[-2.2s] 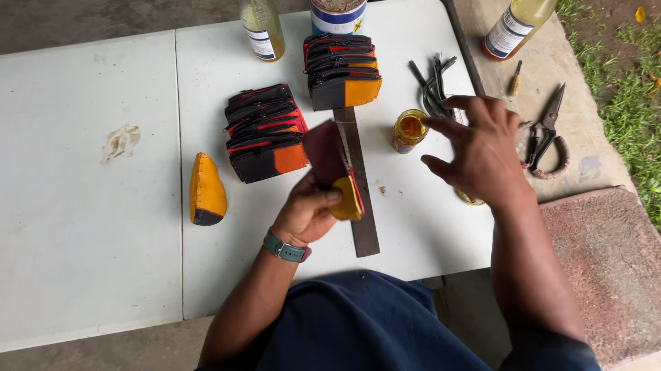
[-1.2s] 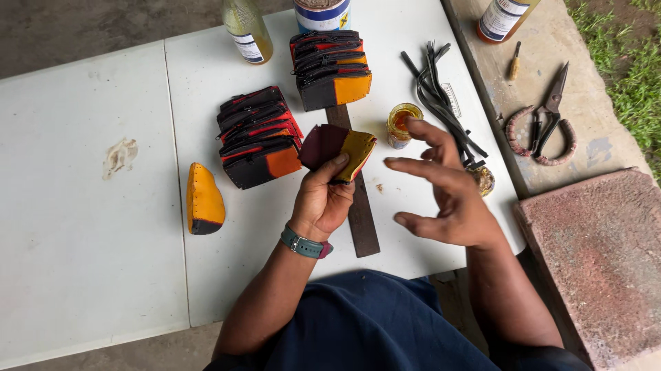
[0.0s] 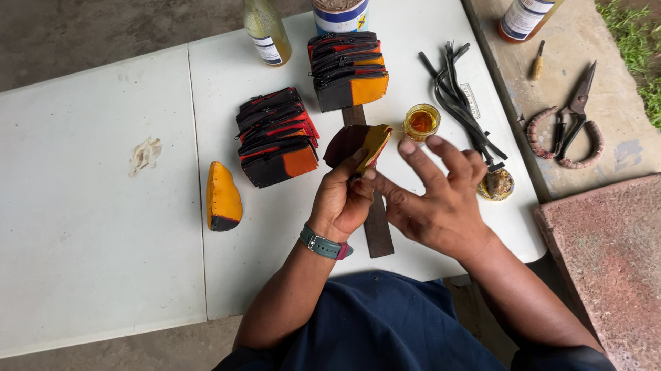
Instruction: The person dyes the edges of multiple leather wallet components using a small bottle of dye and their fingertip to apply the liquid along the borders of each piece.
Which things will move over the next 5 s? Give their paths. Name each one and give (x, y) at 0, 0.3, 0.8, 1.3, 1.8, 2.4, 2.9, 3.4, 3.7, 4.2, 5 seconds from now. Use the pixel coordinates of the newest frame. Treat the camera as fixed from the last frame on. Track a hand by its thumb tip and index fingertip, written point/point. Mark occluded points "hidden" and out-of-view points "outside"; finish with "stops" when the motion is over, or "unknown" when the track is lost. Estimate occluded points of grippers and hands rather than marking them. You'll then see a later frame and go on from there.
maroon, yellow, red and black leather wallet piece: (358, 146) (352, 151) (367, 165) (355, 150) (353, 150) (354, 153) (354, 153) (353, 154) (353, 153) (351, 150) (358, 174)
left hand: (356, 154)/(361, 151) (351, 159)/(360, 147) (392, 189)/(385, 157) (359, 163)/(365, 157) (356, 161)/(362, 157) (357, 164)/(361, 161) (357, 165)/(361, 162) (354, 163)/(361, 157) (355, 161)/(360, 159) (355, 158)/(357, 157) (358, 192)/(371, 169)
right hand: (386, 199)/(368, 177) (408, 180)/(387, 160) (390, 168)/(433, 97) (400, 200)/(403, 160) (383, 204)/(376, 175) (392, 196)/(383, 172) (387, 204)/(375, 173) (380, 199)/(376, 162) (386, 202)/(375, 175) (384, 217)/(381, 194) (403, 242)/(389, 199)

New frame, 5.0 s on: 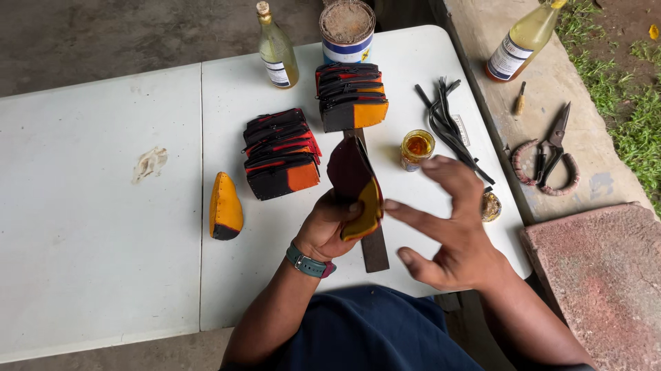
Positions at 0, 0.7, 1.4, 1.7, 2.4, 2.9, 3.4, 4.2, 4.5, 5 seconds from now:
maroon, yellow, red and black leather wallet piece: (356, 188) (334, 223) (383, 259) (378, 258) (367, 234) (367, 239) (354, 217) (352, 208) stops
left hand: (356, 204)/(368, 184) (341, 233)/(343, 215) (379, 265)/(384, 257) (378, 270)/(381, 255) (369, 246)/(371, 231) (367, 246)/(373, 232) (360, 229)/(357, 210) (362, 234)/(358, 215) (359, 231)/(356, 214) (359, 226)/(358, 212)
right hand: (401, 251)/(389, 208) (408, 173)/(415, 141) (451, 217)/(405, 200) (425, 214)/(398, 204) (447, 224)/(417, 193) (430, 211)/(407, 177) (413, 226)/(397, 202) (407, 166)/(403, 146) (400, 171)/(406, 143) (433, 181)/(431, 157)

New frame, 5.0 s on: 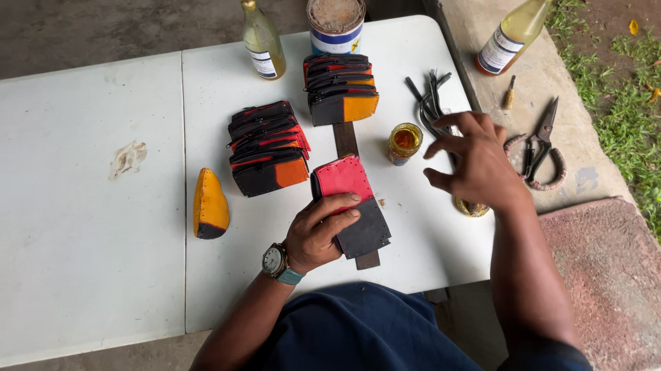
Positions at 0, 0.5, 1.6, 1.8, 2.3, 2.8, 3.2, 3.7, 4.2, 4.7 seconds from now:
maroon, yellow, red and black leather wallet piece: (350, 205) (369, 212) (348, 199) (350, 197) (347, 194) (337, 184) (322, 173) (319, 155) stops
left hand: (357, 225)/(357, 211) (373, 234)/(376, 221) (341, 227)/(358, 214) (342, 226)/(363, 215) (346, 225)/(363, 216) (341, 216)/(353, 206) (333, 199)/(340, 192) (343, 181)/(340, 171) (345, 182)/(341, 167) (333, 179)/(341, 162)
right hand: (431, 180)/(429, 155) (424, 210)/(389, 166) (402, 167)/(405, 140) (396, 168)/(403, 137) (434, 215)/(394, 171) (402, 224)/(375, 183) (404, 233)/(381, 193) (382, 231)/(369, 191) (367, 234)/(359, 195) (371, 238)/(360, 214)

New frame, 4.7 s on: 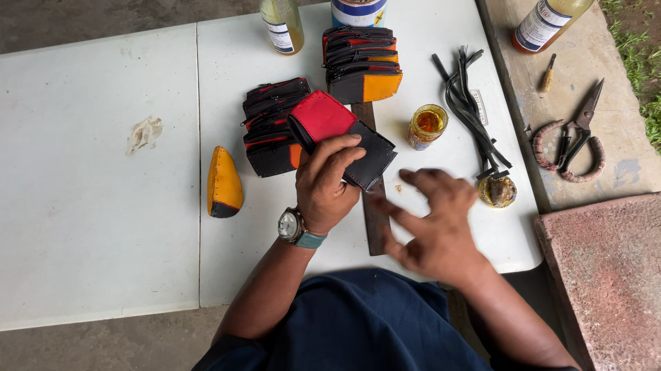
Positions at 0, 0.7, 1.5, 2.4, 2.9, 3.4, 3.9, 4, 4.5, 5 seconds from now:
maroon, yellow, red and black leather wallet piece: (341, 139) (357, 190) (384, 240) (374, 223) (376, 232) (362, 219) (370, 184) (375, 184) (379, 185) (376, 178)
left hand: (350, 166)/(360, 148) (343, 191)/(343, 170) (383, 220)/(393, 208) (370, 201)/(382, 185) (376, 212)/(385, 197) (357, 193)/(367, 181) (357, 193)/(369, 169) (362, 202)/(371, 164) (372, 203)/(375, 179) (368, 199)/(370, 176)
right hand: (387, 230)/(377, 205) (432, 157)/(431, 123) (451, 202)/(409, 189) (448, 204)/(422, 178) (429, 203)/(397, 175) (447, 207)/(430, 183) (436, 149)/(432, 125) (435, 147)/(431, 124) (452, 196)/(408, 141) (427, 200)/(396, 151)

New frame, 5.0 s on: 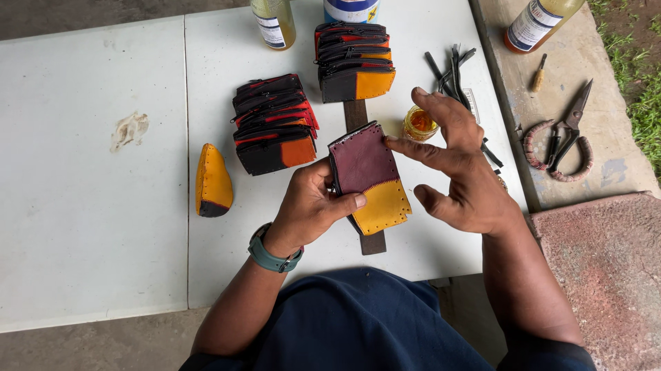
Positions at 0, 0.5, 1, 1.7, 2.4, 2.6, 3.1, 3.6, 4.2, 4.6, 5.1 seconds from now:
maroon, yellow, red and black leather wallet piece: (370, 177) (350, 165) (345, 156) (343, 162) (357, 163) (347, 154) (332, 145) (328, 141) (331, 139) (332, 138) (337, 134)
left hand: (362, 198)/(364, 175) (348, 183)/(348, 158) (345, 177)/(342, 149) (353, 185)/(353, 162) (364, 188)/(365, 172) (357, 180)/(358, 160) (346, 166)/(342, 144) (342, 162)/(334, 141) (346, 161)/(340, 141) (348, 159)/(343, 140) (345, 156)/(340, 134)
right hand: (421, 200)/(391, 150) (429, 218)/(404, 180) (414, 216)/(394, 176) (415, 148)/(423, 123) (425, 199)/(395, 160) (423, 203)/(397, 166) (406, 213)/(398, 164) (402, 204)/(388, 164) (397, 212)/(380, 175) (399, 213)/(380, 178) (390, 208)/(377, 181)

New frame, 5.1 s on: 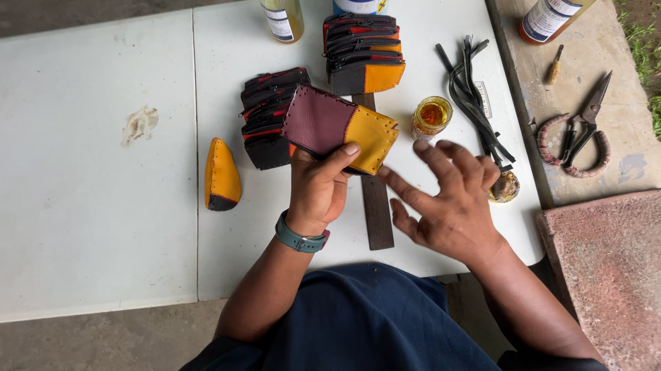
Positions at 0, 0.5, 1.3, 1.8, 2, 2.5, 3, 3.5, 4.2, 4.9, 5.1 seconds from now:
maroon, yellow, red and black leather wallet piece: (340, 128) (359, 147) (379, 78) (379, 79) (377, 79) (369, 81) stops
orange and black leather wallet piece: (268, 153) (268, 153) (268, 153) (268, 153) (268, 153) (268, 153) (304, 153) (336, 189) (395, 224) (558, 173) (557, 164)
left hand: (349, 150)/(344, 128) (357, 164)/(366, 143) (367, 66)/(359, 70) (366, 67)/(358, 71) (368, 68)/(367, 60) (315, 121)/(314, 104) (312, 156)/(309, 150) (342, 178)/(348, 166) (382, 209)/(384, 202) (382, 160)/(385, 144) (383, 156)/(384, 140)
right hand: (396, 202)/(382, 175) (410, 196)/(411, 156) (413, 132)/(481, 71) (407, 132)/(472, 74) (406, 134)/(467, 75) (422, 137)/(463, 83) (419, 150)/(428, 118) (438, 154)/(439, 122) (445, 213)/(400, 184) (416, 199)/(429, 143) (410, 207)/(420, 155)

